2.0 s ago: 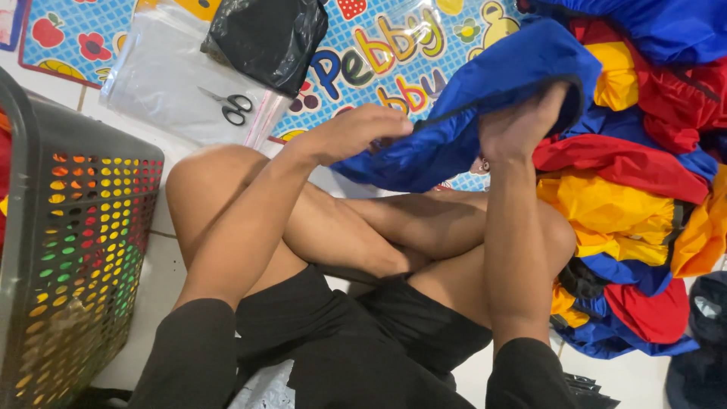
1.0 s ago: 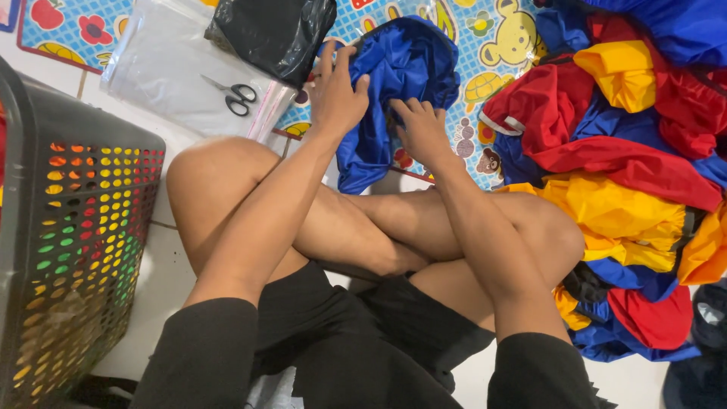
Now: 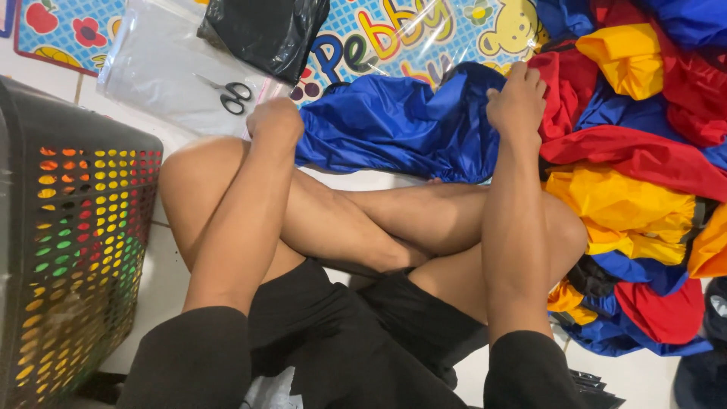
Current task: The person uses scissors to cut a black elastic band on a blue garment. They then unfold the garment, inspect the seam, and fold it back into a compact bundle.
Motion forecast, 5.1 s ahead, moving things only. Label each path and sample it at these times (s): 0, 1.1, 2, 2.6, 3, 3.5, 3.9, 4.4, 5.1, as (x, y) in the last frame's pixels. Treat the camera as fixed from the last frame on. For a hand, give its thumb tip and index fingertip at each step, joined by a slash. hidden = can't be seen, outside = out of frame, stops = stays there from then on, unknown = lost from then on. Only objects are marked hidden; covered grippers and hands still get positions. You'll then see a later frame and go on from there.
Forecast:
blue garment with black elastic trim: (398, 125) (444, 108) (424, 119) (410, 113) (429, 75) (361, 93) (422, 73) (382, 114) (403, 91)
left hand: (290, 132)/(286, 118) (326, 97)/(338, 74) (303, 117)/(323, 68) (259, 86)/(254, 67) (218, 7)/(217, 46) (191, 70)/(209, 83) (274, 134)/(251, 108) (261, 82)/(261, 102) (263, 69)/(270, 85)
right hand: (492, 91)/(514, 72) (563, 63)/(562, 65) (525, 104)/(527, 83) (587, 118)/(585, 108) (585, 75)/(590, 81) (504, 194)/(509, 208) (512, 127)/(526, 132) (493, 142)/(506, 137) (540, 100)/(553, 102)

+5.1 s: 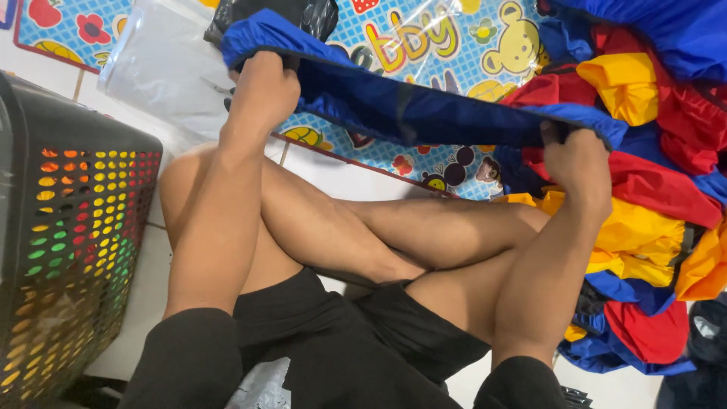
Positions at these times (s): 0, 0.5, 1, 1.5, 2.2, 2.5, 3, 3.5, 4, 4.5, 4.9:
blue garment with black elastic trim: (415, 105) (469, 49) (400, 95) (406, 104) (401, 100) (396, 105) (414, 111) (411, 110) (420, 114) (405, 136) (390, 137)
left hand: (278, 76)/(283, 92) (317, 78)/(302, 93) (384, 144)/(385, 123) (391, 139)/(389, 136) (391, 140)/(393, 136) (387, 144)/(400, 142) (408, 139)/(413, 132) (388, 145)/(399, 133) (406, 135)/(401, 135) (406, 155)/(403, 153) (413, 118)/(409, 123)
right hand: (548, 121)/(560, 123) (646, 91)/(632, 83) (492, 84)/(484, 71) (472, 103)/(472, 96) (442, 78)/(437, 82) (420, 91)/(423, 93) (454, 69)/(451, 82) (481, 69)/(475, 71) (470, 72)/(470, 65) (449, 102)/(449, 95) (425, 119)/(430, 112)

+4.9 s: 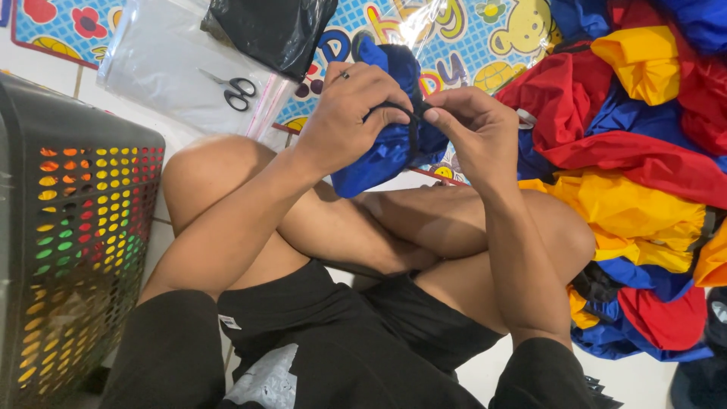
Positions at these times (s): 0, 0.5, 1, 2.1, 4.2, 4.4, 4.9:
blue garment with black elastic trim: (389, 131) (392, 143) (393, 146) (389, 136) (491, 7) (387, 30) (356, 29)
left hand: (411, 109)/(408, 115) (416, 109)/(397, 106) (412, 118)/(396, 115) (381, 114)/(379, 107) (340, 2)/outside (332, 67)/(342, 65) (367, 81)/(382, 78)
right hand: (425, 111)/(430, 103) (423, 112)/(419, 104) (422, 120)/(417, 109) (441, 114)/(457, 105) (579, 52)/(582, 47) (514, 89)/(512, 83) (455, 101)/(455, 99)

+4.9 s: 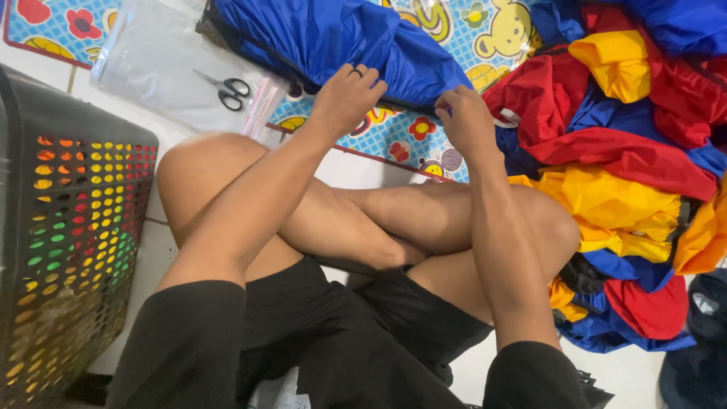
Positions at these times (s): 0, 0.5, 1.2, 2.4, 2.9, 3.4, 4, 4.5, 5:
blue garment with black elastic trim: (346, 43) (351, 50) (348, 54) (357, 56) (352, 59) (337, 60) (339, 64) stops
left hand: (358, 92)/(372, 89) (362, 108)/(378, 97) (391, 108)/(395, 107) (389, 122)/(403, 120) (392, 114)/(399, 115) (426, 83)/(432, 67) (441, 88)/(440, 65) (436, 98)/(438, 60) (437, 99)/(439, 61)
right hand: (442, 110)/(442, 109) (431, 121)/(437, 116) (426, 127)/(438, 115) (487, 79)/(490, 76) (497, 83)/(496, 90) (464, 103)/(471, 106) (470, 94)/(462, 95) (451, 92)/(460, 97) (474, 84)/(475, 102)

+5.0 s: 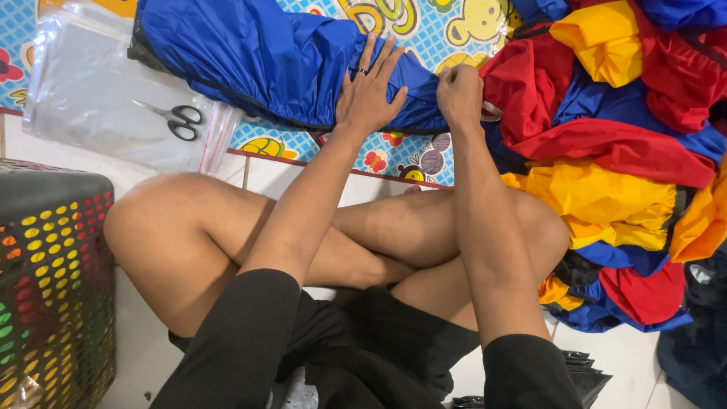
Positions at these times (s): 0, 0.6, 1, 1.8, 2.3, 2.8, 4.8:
blue garment with black elastic trim: (290, 66) (297, 67) (299, 69) (284, 61) (297, 58) (307, 76) (343, 83)
left hand: (405, 89)/(403, 46) (406, 90)/(404, 48) (406, 91)/(404, 48) (404, 51)/(402, 44) (261, 50)/(254, 63) (174, 66)/(178, 78) (185, 54)/(190, 50)
right hand: (445, 67)/(447, 88) (473, 58)/(469, 74) (490, 31)/(484, 43) (494, 153)/(527, 148) (430, 96)/(419, 95) (422, 97)/(435, 97) (315, 153)/(307, 118)

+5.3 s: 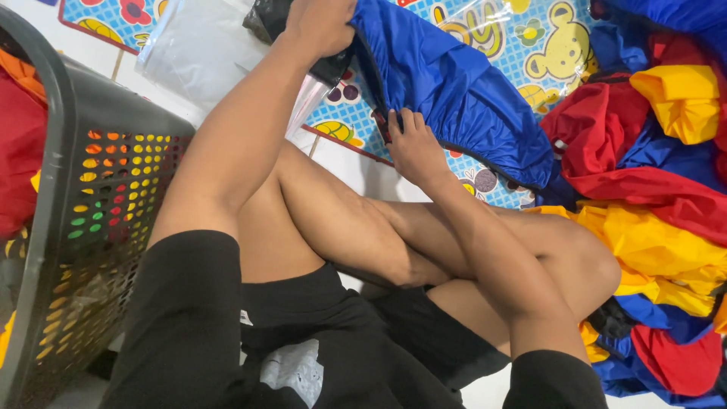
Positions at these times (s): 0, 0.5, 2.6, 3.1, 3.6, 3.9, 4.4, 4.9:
blue garment with black elastic trim: (449, 91) (438, 90) (398, 91) (385, 86) (385, 77) (382, 72) (372, 63) (367, 60)
right hand: (389, 144)/(393, 110) (383, 145)/(387, 106) (496, 81)/(496, 89) (499, 84)/(498, 94) (516, 98)/(522, 103) (521, 93)/(520, 96) (537, 75)/(531, 82) (474, 105)/(500, 91)

